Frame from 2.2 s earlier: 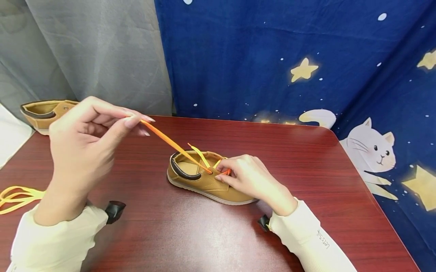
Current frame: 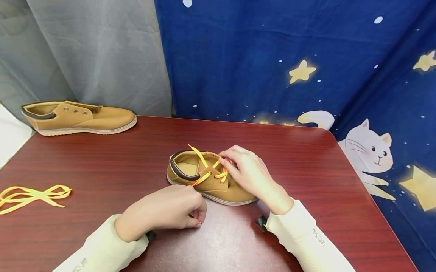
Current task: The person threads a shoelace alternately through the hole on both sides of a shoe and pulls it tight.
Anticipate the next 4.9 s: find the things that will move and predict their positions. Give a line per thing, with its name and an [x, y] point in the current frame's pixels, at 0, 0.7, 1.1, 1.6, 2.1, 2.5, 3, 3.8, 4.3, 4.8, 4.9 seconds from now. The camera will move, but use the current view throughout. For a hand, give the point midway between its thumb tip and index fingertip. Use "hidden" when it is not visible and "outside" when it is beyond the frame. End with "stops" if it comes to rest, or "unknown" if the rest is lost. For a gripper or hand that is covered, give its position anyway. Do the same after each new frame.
left hand: [192, 225] [195, 232] [209, 207] [188, 150] [187, 151] [194, 150] [198, 140] [207, 166] stops

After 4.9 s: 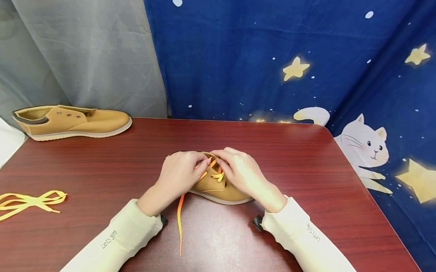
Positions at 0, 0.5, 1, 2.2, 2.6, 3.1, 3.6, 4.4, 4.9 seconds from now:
left hand: [203, 163] [203, 162] [203, 161] [199, 153] [202, 154] stops
right hand: [209, 157] [209, 157] [209, 154] [210, 148] [211, 146] [212, 143] [208, 151] [219, 141] [220, 138]

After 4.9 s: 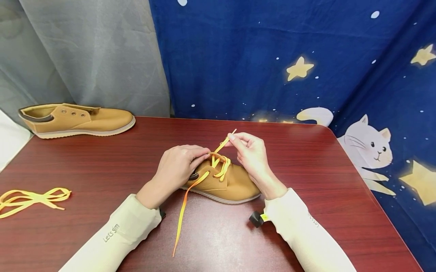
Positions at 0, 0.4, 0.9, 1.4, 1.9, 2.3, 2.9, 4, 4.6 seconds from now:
tan shoe: [212, 181] [212, 181] [211, 182] [212, 181] [212, 182] [211, 181] [220, 176] [270, 156] [283, 150]
yellow shoelace: [208, 172] [208, 173] [208, 172] [208, 172] [208, 173] [208, 173] [217, 169] [270, 149] [284, 143]
left hand: [206, 154] [206, 154] [205, 154] [206, 155] [198, 157] [188, 170] [198, 167] [246, 149] [261, 143]
right hand: [223, 138] [224, 138] [221, 145] [226, 146] [229, 164] [220, 183] [228, 183] [272, 159] [286, 155]

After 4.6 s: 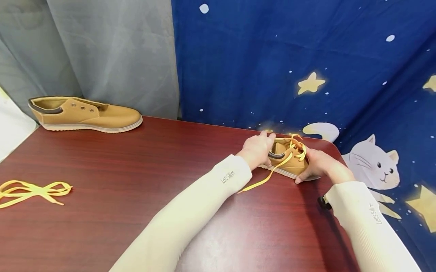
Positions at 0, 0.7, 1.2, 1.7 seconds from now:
left hand: [267, 153] [211, 150] [148, 136] [96, 109]
right hand: [291, 167] [286, 156] [214, 169] [175, 162]

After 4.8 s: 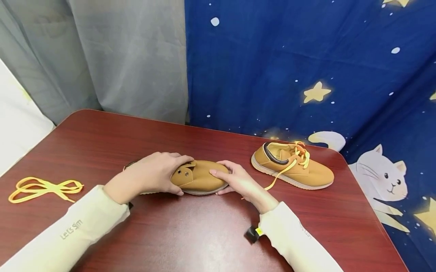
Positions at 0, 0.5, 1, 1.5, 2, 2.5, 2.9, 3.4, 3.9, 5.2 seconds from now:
tan shoe: [176, 177] [183, 184] [188, 192] [200, 204] [206, 209] stops
yellow shoelace: [46, 189] [46, 189] [46, 189] [46, 189] [46, 189] [46, 189] [46, 189] [73, 189] [93, 206] [153, 207]
left hand: [184, 177] [188, 185] [192, 193] [208, 205] [201, 194] [88, 193] [69, 190] [67, 196] [97, 202] [141, 209]
right hand: [207, 168] [208, 189] [209, 196] [216, 207] [224, 212] stops

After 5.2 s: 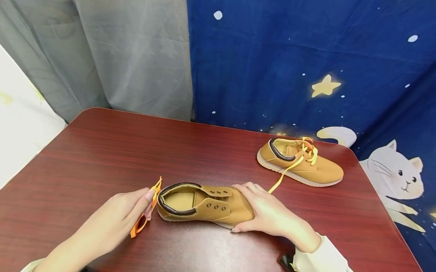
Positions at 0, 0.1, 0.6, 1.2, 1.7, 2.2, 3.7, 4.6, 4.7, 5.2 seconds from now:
yellow shoelace: [149, 209] [149, 211] [148, 218] [156, 225] [155, 201] [151, 216] [152, 222] [150, 218] stops
left hand: [147, 205] [147, 206] [148, 190] [145, 206] [182, 218] [211, 239] [218, 225] [211, 202] [211, 202] [215, 212]
right hand: [228, 208] [229, 207] [228, 207] [227, 205] [224, 206] [218, 212] [220, 208] [221, 202] [221, 201] [222, 194]

